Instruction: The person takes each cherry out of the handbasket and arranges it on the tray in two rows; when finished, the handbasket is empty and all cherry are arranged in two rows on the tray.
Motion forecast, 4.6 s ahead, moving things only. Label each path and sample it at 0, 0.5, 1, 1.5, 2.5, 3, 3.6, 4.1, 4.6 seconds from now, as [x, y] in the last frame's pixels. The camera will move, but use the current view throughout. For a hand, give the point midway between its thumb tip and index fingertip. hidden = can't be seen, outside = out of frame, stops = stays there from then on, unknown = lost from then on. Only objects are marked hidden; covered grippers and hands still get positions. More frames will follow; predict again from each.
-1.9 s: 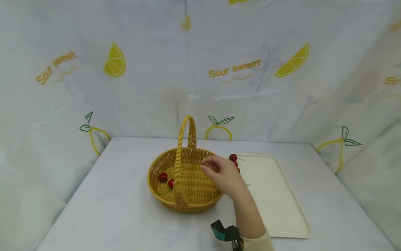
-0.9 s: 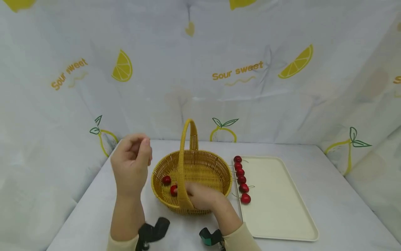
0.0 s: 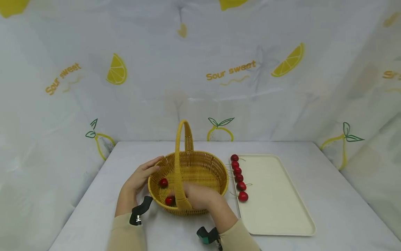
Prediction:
red cherry: [170, 201] [173, 203] [188, 187] [203, 181] [248, 207] [245, 209] stops
right hand: [176, 200] [177, 207] [188, 196] [203, 182] [250, 209] [249, 213] [248, 196] [224, 173] [194, 171]

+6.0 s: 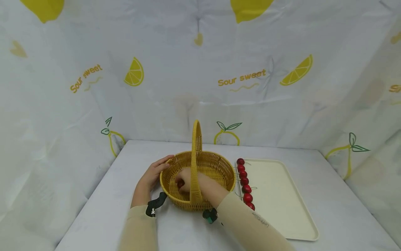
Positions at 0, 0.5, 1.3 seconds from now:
red cherry: [180, 183] [201, 175] [248, 198]
right hand: [181, 187] [197, 179] [251, 200]

